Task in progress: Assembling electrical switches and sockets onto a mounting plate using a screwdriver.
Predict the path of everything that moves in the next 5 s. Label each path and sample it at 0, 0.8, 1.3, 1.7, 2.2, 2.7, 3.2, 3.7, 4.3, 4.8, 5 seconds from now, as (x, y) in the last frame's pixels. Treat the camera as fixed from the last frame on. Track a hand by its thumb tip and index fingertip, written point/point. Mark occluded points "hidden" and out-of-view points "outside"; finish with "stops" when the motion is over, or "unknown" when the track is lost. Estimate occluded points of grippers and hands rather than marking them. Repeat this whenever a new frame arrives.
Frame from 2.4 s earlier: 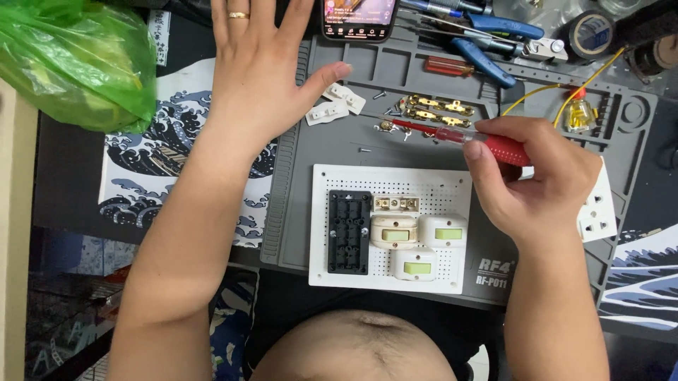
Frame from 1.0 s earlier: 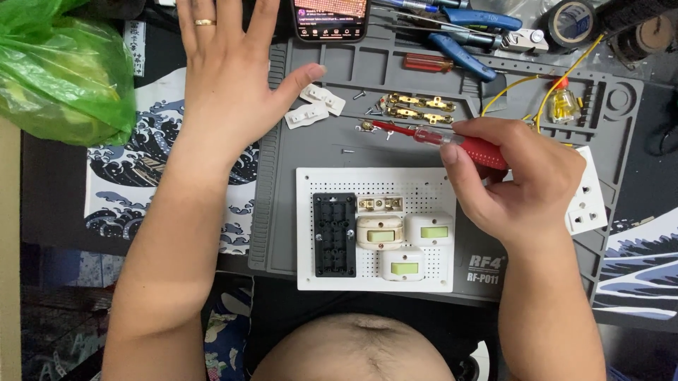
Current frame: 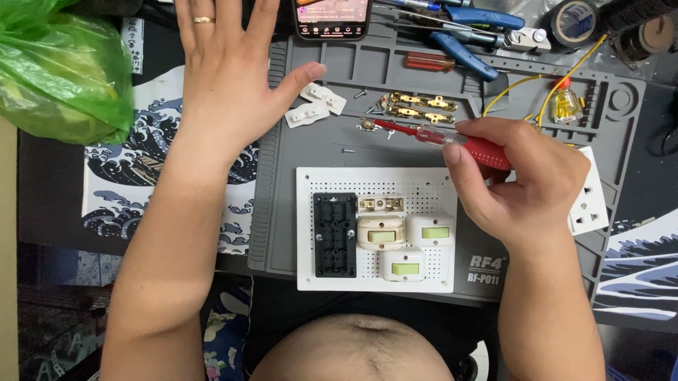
left hand: (325, 60)/outside (325, 60)/outside (326, 61)/outside (325, 61)/outside (329, 63)/outside (328, 61)/outside (333, 76)/outside (331, 89)/(332, 8) (328, 61)/outside (328, 58)/outside (330, 61)/outside

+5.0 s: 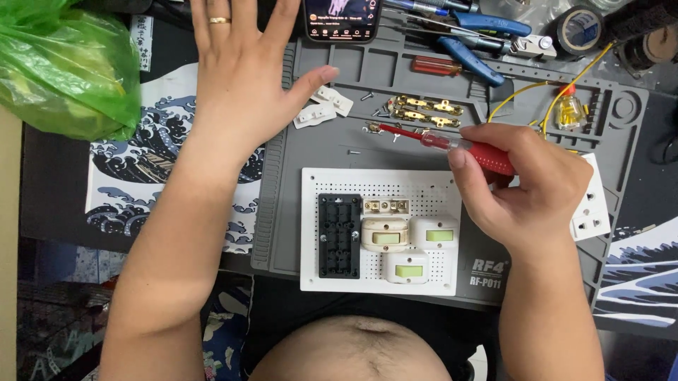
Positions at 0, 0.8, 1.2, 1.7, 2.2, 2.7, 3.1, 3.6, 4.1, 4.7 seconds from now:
left hand: (338, 63)/outside (337, 64)/outside (337, 63)/outside (336, 63)/outside (344, 37)/outside (350, 31)/outside (347, 40)/outside (344, 54)/outside (252, 33)/(224, 42) (261, 84)/(250, 57)

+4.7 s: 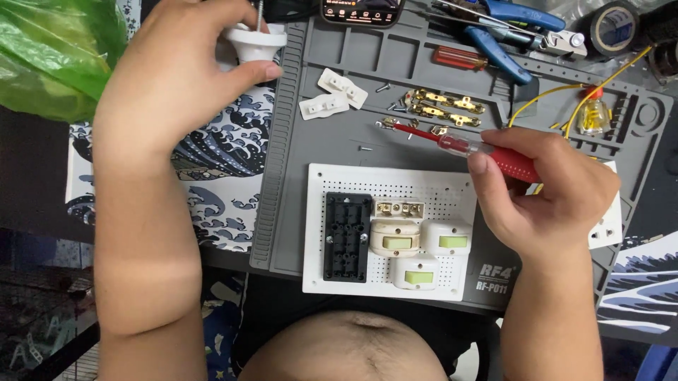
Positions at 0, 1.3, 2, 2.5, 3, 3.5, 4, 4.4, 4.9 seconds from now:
red tester screwdriver: (459, 145) (457, 145) (539, 146) (502, 214) (498, 216) (485, 210) stops
white round lamp holder: (255, 47) (278, 50) (295, 61) (309, 67) (260, 128) (220, 197) (255, 228) (295, 235) (383, 354)
left hand: (270, 71)/(259, 40) (279, 86)/(298, 17) (292, 95)/(327, 10) (309, 98)/(339, 17) (258, 151)/(253, 91) (206, 200)/(182, 160) (241, 232)/(238, 221) (277, 247)/(272, 231) outside
right hand: (479, 150)/(490, 143) (481, 150)/(490, 142) (586, 178)/(590, 152) (515, 240)/(525, 226) (518, 261)/(533, 244) (543, 264)/(552, 252) (542, 252)/(550, 237) (550, 269)/(553, 257) outside/(401, 324)

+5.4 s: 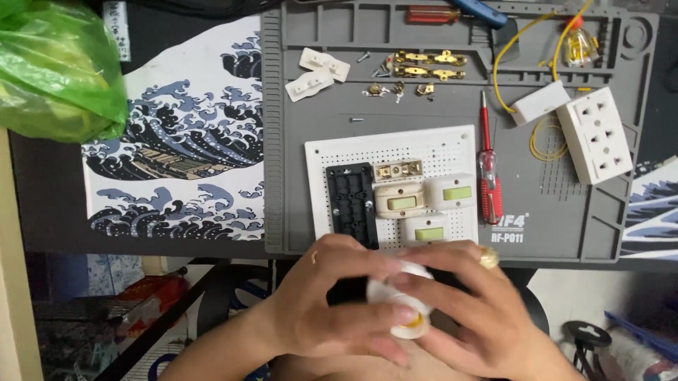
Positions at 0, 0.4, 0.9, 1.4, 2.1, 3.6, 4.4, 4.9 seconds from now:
white round lamp holder: (400, 297) (593, 252) (617, 223) (613, 219) (599, 223) (541, 165) stops
white mounting plate with switches: (393, 194) (393, 198) (389, 192) (389, 196) (372, 207) (371, 210) (371, 202) (371, 202)
left hand: (409, 346)/(404, 308) (384, 260)/(386, 201) (386, 251)/(380, 178) (378, 258)/(372, 170) (383, 268)/(381, 205) (430, 275)/(438, 193) (367, 168)/(366, 91) (305, 85)/(297, 68)
right hand: (414, 328)/(401, 280) (575, 284)/(607, 227) (614, 254)/(634, 193) (641, 238)/(616, 192) (622, 248)/(605, 200) (582, 140)/(587, 127) (587, 173)/(583, 172) (497, 232)/(493, 223)

